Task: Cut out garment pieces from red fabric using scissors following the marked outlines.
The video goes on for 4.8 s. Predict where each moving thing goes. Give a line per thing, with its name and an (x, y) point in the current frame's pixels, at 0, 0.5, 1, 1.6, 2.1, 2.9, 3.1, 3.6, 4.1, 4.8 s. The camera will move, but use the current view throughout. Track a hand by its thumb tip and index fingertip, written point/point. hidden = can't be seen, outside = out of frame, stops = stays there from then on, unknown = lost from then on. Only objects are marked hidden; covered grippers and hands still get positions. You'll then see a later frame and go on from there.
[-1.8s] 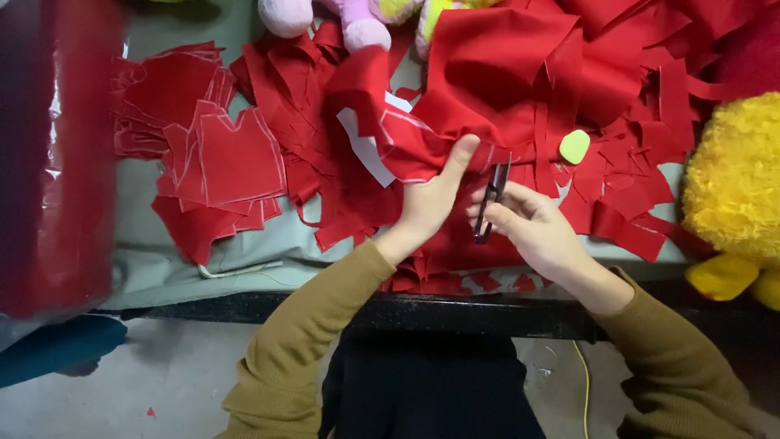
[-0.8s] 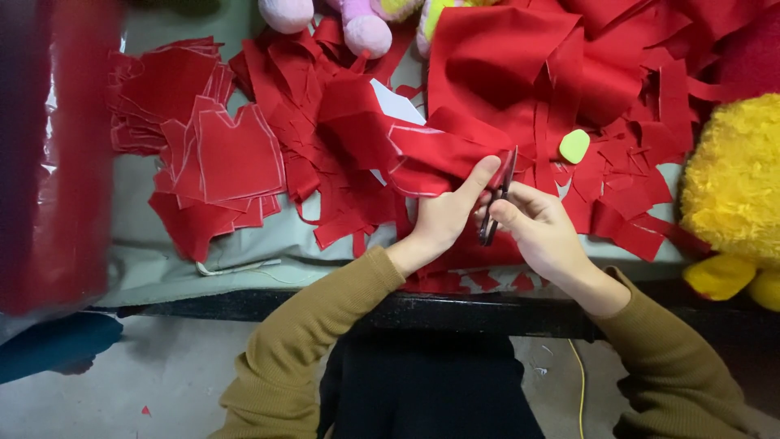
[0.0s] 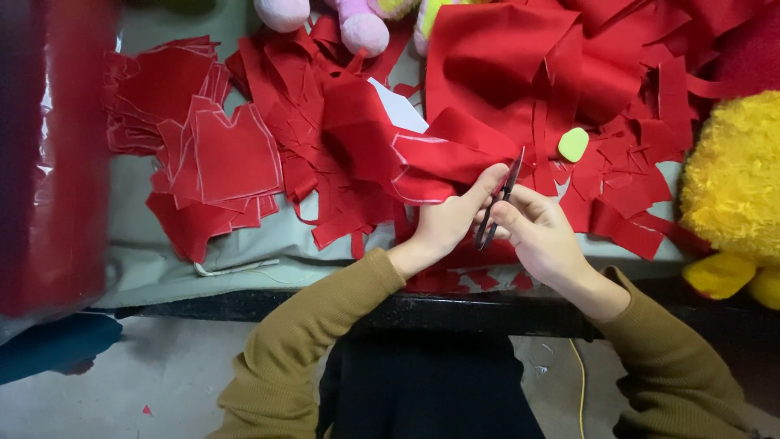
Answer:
black-handled scissors: (505, 196) (504, 199) (505, 200) (508, 200) (505, 199) (517, 193) (521, 195) stops
red fabric piece with chalk outline: (428, 150) (428, 151) (430, 150) (431, 151) (429, 150) (433, 154) (434, 158) (433, 161) stops
left hand: (503, 167)/(489, 194) (496, 169)/(488, 199) (501, 167)/(490, 201) (499, 172)/(493, 204) (497, 173)/(491, 206) (503, 192)/(484, 170) (498, 198)/(485, 177) (500, 192)/(482, 178) (504, 192)/(487, 192) (494, 194)/(486, 182)
right hand: (491, 201)/(480, 192) (493, 204)/(483, 195) (494, 204)/(483, 198) (495, 204)/(483, 197) (494, 205)/(482, 200) (516, 197)/(498, 203) (519, 198)/(503, 208) (521, 197)/(504, 216) (524, 201)/(509, 215) (525, 199)/(513, 218)

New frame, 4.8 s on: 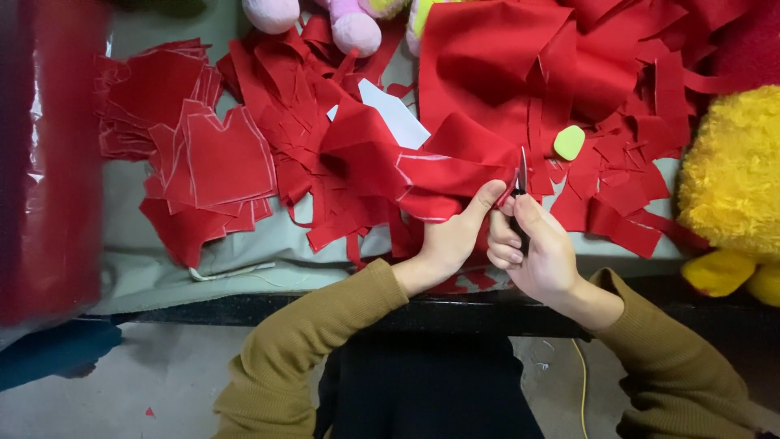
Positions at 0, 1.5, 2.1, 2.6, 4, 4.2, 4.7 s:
left hand: (489, 193)/(482, 181) (467, 178)/(450, 148) (508, 185)/(488, 171) (515, 197)/(504, 186) (506, 205)/(494, 185) stops
right hand: (520, 198)/(509, 217) (515, 191)/(503, 218) (525, 187)/(505, 223) (531, 192)/(501, 219) (542, 197)/(505, 217) stops

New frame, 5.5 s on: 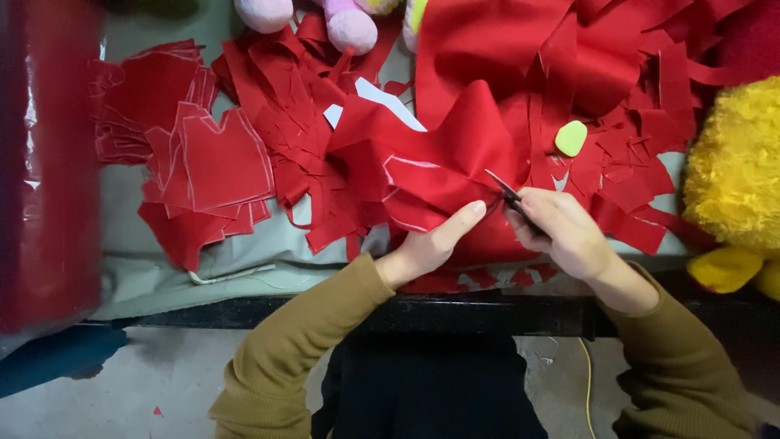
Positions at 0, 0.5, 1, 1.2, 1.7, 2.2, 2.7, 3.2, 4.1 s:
left hand: (485, 212)/(480, 180) (483, 214)/(488, 185) (491, 208)/(475, 182) (501, 197)/(478, 169) (508, 191)/(485, 178) (501, 189)/(487, 195) (506, 188)/(481, 179) (512, 196)/(488, 177) (493, 185)/(480, 213)
right hand: (521, 195)/(518, 237) (527, 201)/(521, 241) (529, 197)/(523, 238) (527, 194)/(517, 234) (522, 191)/(498, 225) (532, 181)/(498, 218) (537, 188)/(500, 216) (540, 188)/(506, 220) (528, 187)/(517, 229)

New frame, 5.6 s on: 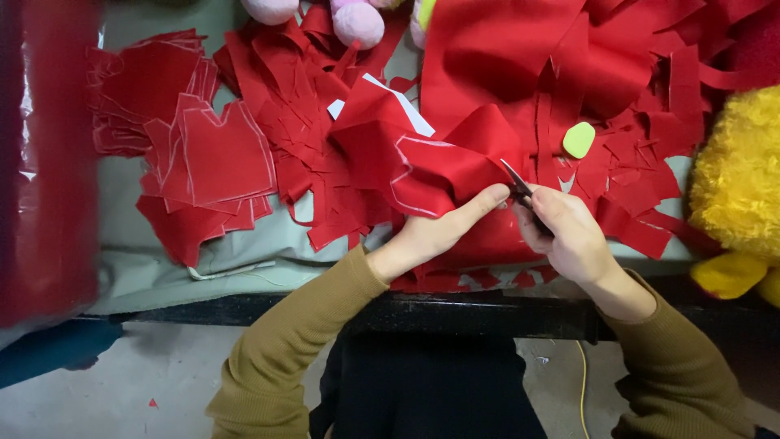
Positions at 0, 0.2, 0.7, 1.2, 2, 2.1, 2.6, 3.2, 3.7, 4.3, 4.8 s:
red fabric piece with chalk outline: (433, 161) (433, 160) (433, 162) (433, 162) (433, 163) (433, 163) (433, 164) (440, 152) (447, 154) stops
left hand: (509, 186)/(505, 186) (506, 186)/(504, 185) (506, 190)/(502, 179) (499, 189)/(491, 187) (496, 185)/(494, 203) (498, 186)/(494, 203) (502, 185)/(502, 200) (482, 182)/(473, 154) (498, 187)/(482, 152) stops
right hand: (532, 190)/(519, 232) (532, 193)/(519, 232) (531, 191)/(531, 239) (533, 192)/(530, 237) (529, 192)/(532, 239) (528, 193)/(531, 241) (530, 195)/(536, 242) (532, 198)/(534, 243) (543, 204)/(532, 237) (532, 201)/(526, 239) (531, 198)/(521, 236)

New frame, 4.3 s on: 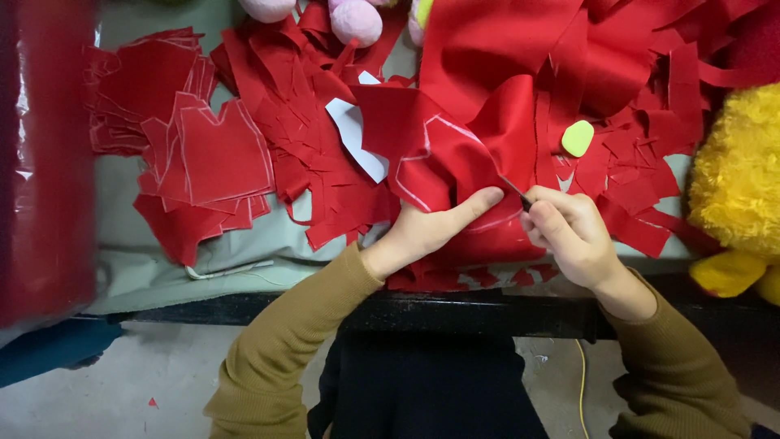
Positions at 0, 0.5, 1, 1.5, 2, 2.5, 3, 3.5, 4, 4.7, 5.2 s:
left hand: (496, 185)/(480, 157) (499, 186)/(483, 158) (499, 185)/(482, 157) (498, 188)/(483, 159) (475, 180)/(472, 152) (498, 190)/(489, 159) (496, 192)/(491, 171) (490, 182)/(479, 156) (485, 182)/(479, 157) (490, 188)/(486, 164) (490, 185)/(485, 163)

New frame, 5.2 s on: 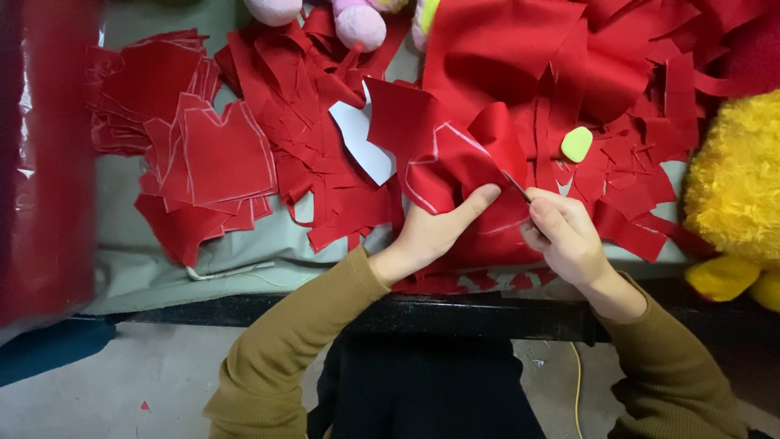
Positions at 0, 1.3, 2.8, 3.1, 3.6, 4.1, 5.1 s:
black-handled scissors: (528, 199) (528, 201) (525, 204) (523, 209) (519, 221) (514, 226) (513, 225)
red fabric piece with chalk outline: (451, 160) (457, 163) (464, 179) (457, 188) (454, 205) (455, 213) (452, 214)
left hand: (491, 188)/(485, 166) (506, 200)/(494, 169) (461, 176)/(474, 140) (475, 203)/(477, 183) (474, 208)/(482, 205) (485, 225)/(482, 218) (485, 216)/(483, 211)
right hand: (532, 199)/(530, 235) (532, 200)/(534, 235) (531, 205)/(539, 235) (530, 206)/(550, 237) (524, 217)/(539, 250) (518, 223)/(542, 252) (519, 223)/(535, 253)

